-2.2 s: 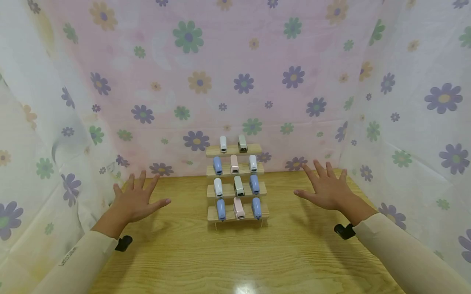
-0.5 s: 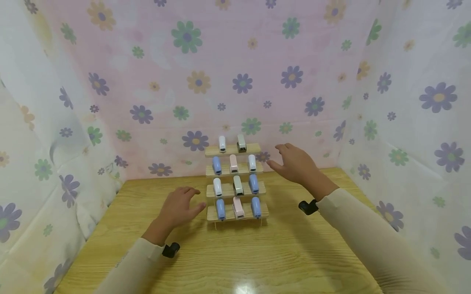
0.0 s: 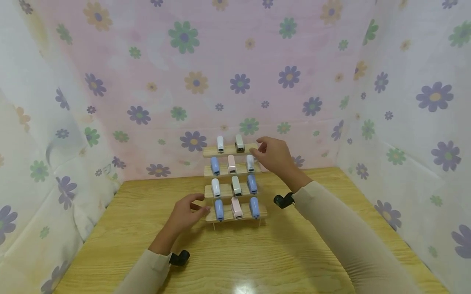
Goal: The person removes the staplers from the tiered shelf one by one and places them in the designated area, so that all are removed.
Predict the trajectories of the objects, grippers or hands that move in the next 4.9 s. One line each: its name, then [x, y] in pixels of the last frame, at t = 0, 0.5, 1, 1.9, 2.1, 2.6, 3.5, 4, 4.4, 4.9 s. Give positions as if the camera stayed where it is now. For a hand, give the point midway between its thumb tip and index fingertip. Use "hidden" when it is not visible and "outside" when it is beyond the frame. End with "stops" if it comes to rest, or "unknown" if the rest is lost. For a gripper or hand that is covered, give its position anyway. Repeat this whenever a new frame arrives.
pale green mini stapler: [239, 144] [239, 144] [239, 141] [240, 141] [240, 141] [248, 140] [266, 148] [271, 164] [273, 172] [275, 179]
left hand: [212, 202] [214, 208] [216, 213] stops
right hand: [257, 146] [248, 143] [244, 144] [242, 151] [243, 149] [252, 147] [269, 156] [275, 171] [277, 178] [281, 185]

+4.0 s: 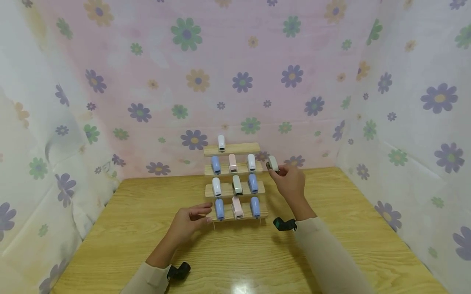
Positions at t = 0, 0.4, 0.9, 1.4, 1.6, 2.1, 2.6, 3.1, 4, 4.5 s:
pale green mini stapler: [273, 163] [275, 172] [277, 179] [275, 183] [275, 184] [274, 185] stops
right hand: [276, 171] [278, 178] [282, 185] [281, 189] [280, 190] [279, 193] [278, 193] [282, 181] [276, 149] [261, 143]

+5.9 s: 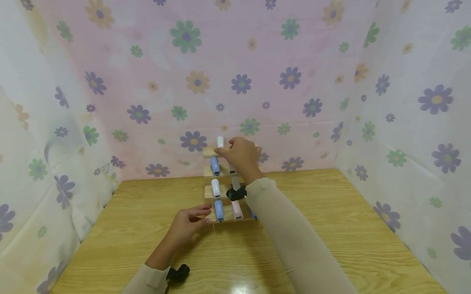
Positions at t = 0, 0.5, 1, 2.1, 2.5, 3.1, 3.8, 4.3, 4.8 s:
white mini stapler: [220, 143] [221, 142] [223, 142] [245, 136] [253, 139] [267, 151] [283, 170] [287, 178] [287, 184]
right hand: [226, 147] [225, 148] [230, 147] [251, 142] [261, 145] [275, 158] [289, 175] [293, 184] [293, 189]

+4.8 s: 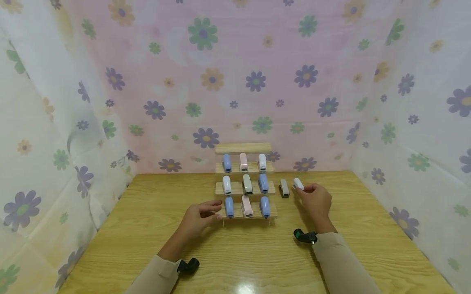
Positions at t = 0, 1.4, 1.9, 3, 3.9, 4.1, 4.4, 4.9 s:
right hand: [304, 190] [302, 195] [303, 186] [278, 163] [266, 165] [266, 165] [268, 165] [271, 165]

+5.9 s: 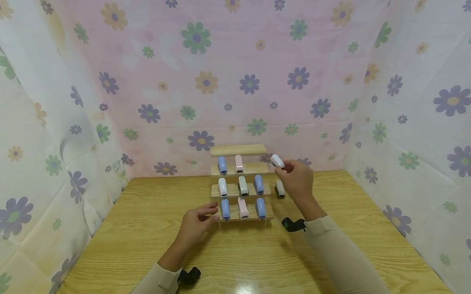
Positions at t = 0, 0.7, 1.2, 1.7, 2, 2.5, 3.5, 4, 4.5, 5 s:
white mini stapler: [277, 161] [292, 170] [299, 175] [303, 178] [304, 181] [304, 186] stops
right hand: [284, 165] [298, 173] [305, 178] [309, 182] [311, 185] [311, 189] [309, 193] [310, 187] [305, 176] [295, 165]

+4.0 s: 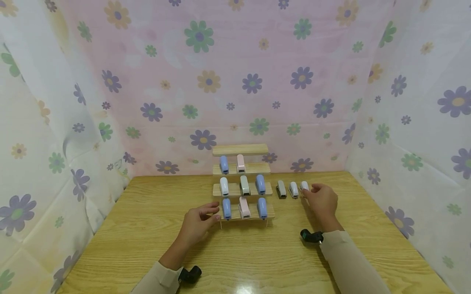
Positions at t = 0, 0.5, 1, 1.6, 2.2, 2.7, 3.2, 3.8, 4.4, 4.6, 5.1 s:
pink mini stapler: [241, 163] [241, 163] [241, 163] [241, 163] [241, 163] [241, 163] [241, 163] [240, 162] [241, 162] [243, 162] [255, 161]
right hand: [312, 187] [307, 176] [297, 165] [286, 161] [271, 158] [256, 161] [246, 165] [243, 166] [245, 168] [248, 168] [260, 166]

